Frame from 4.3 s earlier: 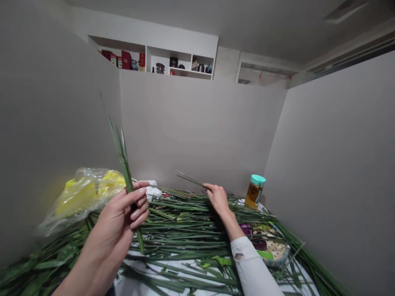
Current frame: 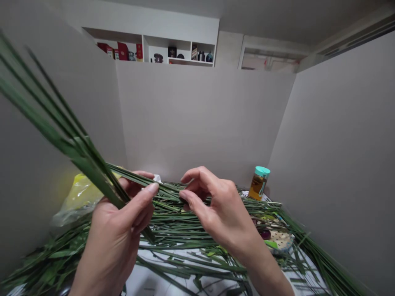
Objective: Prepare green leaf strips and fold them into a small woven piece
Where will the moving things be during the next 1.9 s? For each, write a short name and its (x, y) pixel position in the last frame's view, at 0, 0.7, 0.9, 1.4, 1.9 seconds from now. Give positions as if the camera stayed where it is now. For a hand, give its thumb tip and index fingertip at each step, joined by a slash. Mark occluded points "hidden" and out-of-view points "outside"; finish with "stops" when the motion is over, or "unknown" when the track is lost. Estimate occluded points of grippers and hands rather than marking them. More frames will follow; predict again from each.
bunch of long green leaves: hidden (101, 155) (101, 157) (110, 160) (110, 169)
narrow green leaf strip: (170, 189) (175, 189) (174, 192) (171, 197) (174, 196)
right hand: (182, 193)/(182, 189) (189, 191)/(185, 191) (188, 192)/(185, 191) (180, 198)/(180, 196) (184, 199)/(186, 200)

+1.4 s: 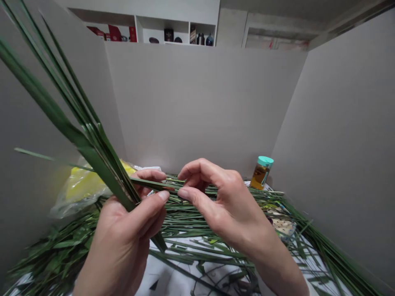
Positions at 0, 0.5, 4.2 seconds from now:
bunch of long green leaves: (96, 148) (95, 158) (24, 162)
narrow green leaf strip: (170, 188) (173, 187) (73, 161)
left hand: (171, 189)/(162, 177) (179, 184)/(172, 185) (112, 169)/(102, 174)
right hand: (179, 189)/(179, 187) (184, 190)/(186, 191) (209, 165)/(210, 163)

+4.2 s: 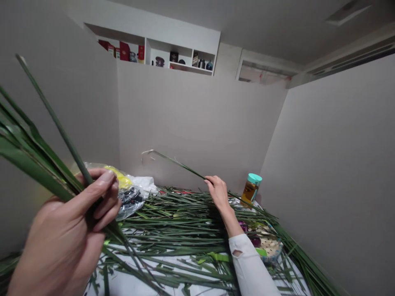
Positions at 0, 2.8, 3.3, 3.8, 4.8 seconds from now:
bunch of long green leaves: (43, 169) hidden hidden (15, 165) (95, 174)
thin green leaf stalk with frayed tip: (197, 174) (178, 157) (181, 190) stops
right hand: (203, 179)/(204, 177) (192, 164)/(193, 162) (183, 182)/(180, 185) (167, 240)/(164, 234) (202, 210)/(203, 205)

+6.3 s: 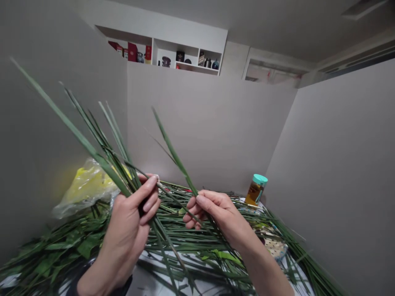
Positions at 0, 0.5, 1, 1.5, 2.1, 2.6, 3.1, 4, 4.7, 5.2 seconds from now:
bunch of long green leaves: (114, 169) (96, 164) (103, 166) (112, 164) (149, 173) (147, 172) (146, 174) (148, 174) (82, 158) (128, 165)
broad long green leaf blade: (194, 192) (176, 201) (171, 201) (166, 199) (185, 210) (185, 207) (189, 202) (184, 200) (177, 215) (187, 215)
left hand: (161, 177)/(153, 184) (156, 173)/(153, 176) (157, 171)/(152, 183) (161, 174)/(153, 191) (184, 186)/(185, 199) (189, 189)/(188, 197) (189, 191)/(188, 199) (186, 191)/(170, 208) (138, 168)/(127, 181) (162, 184)/(164, 183)
right hand: (194, 194)/(188, 209) (185, 209)/(175, 227) (182, 214)/(176, 232) (209, 185)/(207, 183) (184, 208)/(185, 218) (182, 208)/(188, 217) (187, 203)/(186, 217) (185, 203)/(188, 215) (198, 235)/(213, 248) (194, 219)/(199, 232)

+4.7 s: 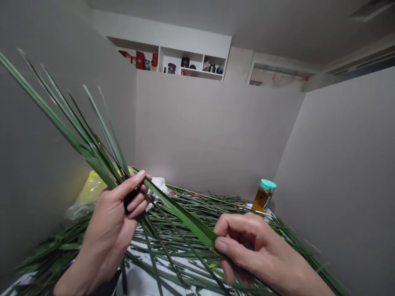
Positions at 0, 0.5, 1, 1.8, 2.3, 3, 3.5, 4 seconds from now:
bunch of long green leaves: (101, 162) (141, 169) (88, 165) (28, 181) (79, 161) (182, 192) hidden hidden
broad long green leaf blade: (188, 220) (197, 220) (169, 195) (160, 208) (168, 182) (199, 154) (170, 175) outside
left hand: (150, 172)/(140, 184) (172, 188)/(174, 187) (131, 172)/(130, 174) (117, 191)/(92, 195) (140, 172)/(141, 174) (186, 180)/(185, 181) (198, 208)/(196, 198) unknown
right hand: (209, 241)/(225, 255) (205, 224)/(210, 238) (209, 219)/(201, 221) (258, 220)/(263, 213) (227, 209)/(218, 206) (238, 188)/(231, 189) (230, 203)/(224, 198) outside/(240, 295)

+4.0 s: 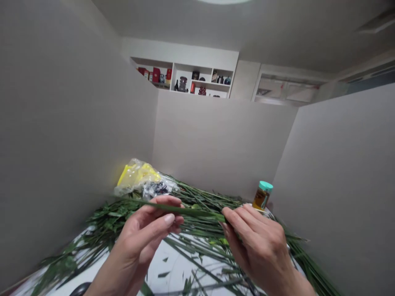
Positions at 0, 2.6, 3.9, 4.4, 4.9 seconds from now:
broad long green leaf blade: (176, 210) (226, 275) (256, 281) (264, 276) (248, 283)
right hand: (225, 221)/(221, 218) (310, 279)/(281, 256) (235, 291)/outside (262, 267)/(262, 285) (276, 261)/(273, 272)

